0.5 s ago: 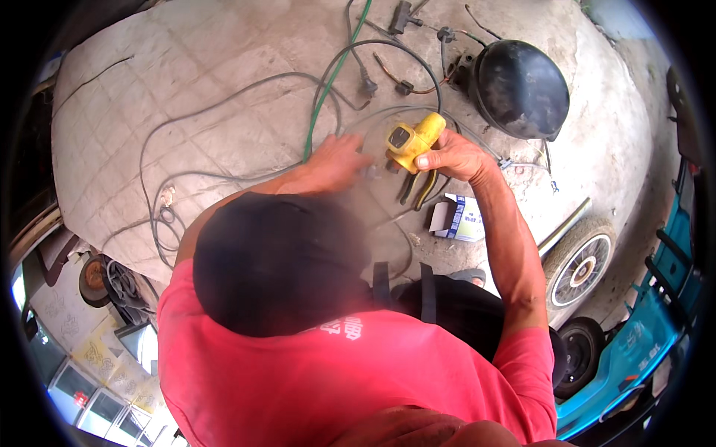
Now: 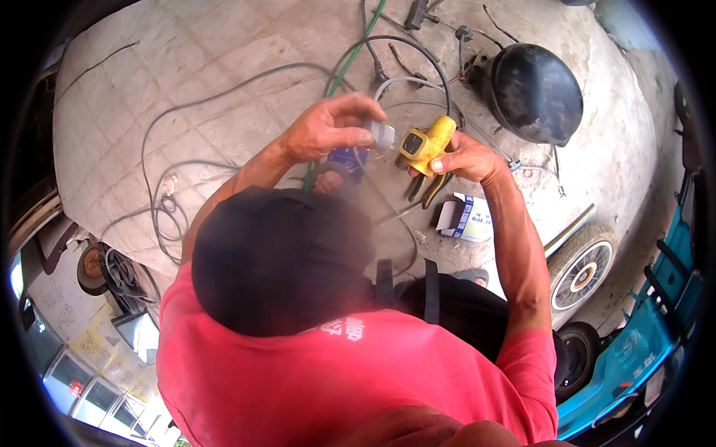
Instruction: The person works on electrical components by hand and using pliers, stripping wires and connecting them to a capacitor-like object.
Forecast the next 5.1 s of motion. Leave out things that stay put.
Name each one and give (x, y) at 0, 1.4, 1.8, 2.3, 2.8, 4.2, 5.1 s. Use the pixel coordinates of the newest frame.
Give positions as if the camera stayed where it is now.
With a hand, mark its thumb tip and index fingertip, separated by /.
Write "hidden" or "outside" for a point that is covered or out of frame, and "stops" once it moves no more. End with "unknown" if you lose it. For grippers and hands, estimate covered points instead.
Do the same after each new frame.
yellow power socket with black cord: (427, 144) (427, 127) (428, 133) (428, 142) (423, 143) (406, 147) (405, 146)
grey plug with cord: (380, 135) (384, 110) (390, 124) (394, 137) (393, 141) (377, 145) (376, 144)
left hand: (367, 139)/(380, 114) (377, 119)/(361, 120) (386, 132)/(371, 130) (389, 145)/(377, 140) (387, 146)/(378, 143) (447, 65)/(458, 86) (444, 53)/(463, 83)
right hand: (433, 168)/(410, 149) (415, 149)/(407, 126) (417, 150)/(410, 137) (415, 152)/(410, 142) (411, 157)/(409, 146) (394, 160)/(398, 148) (394, 159)/(399, 150)

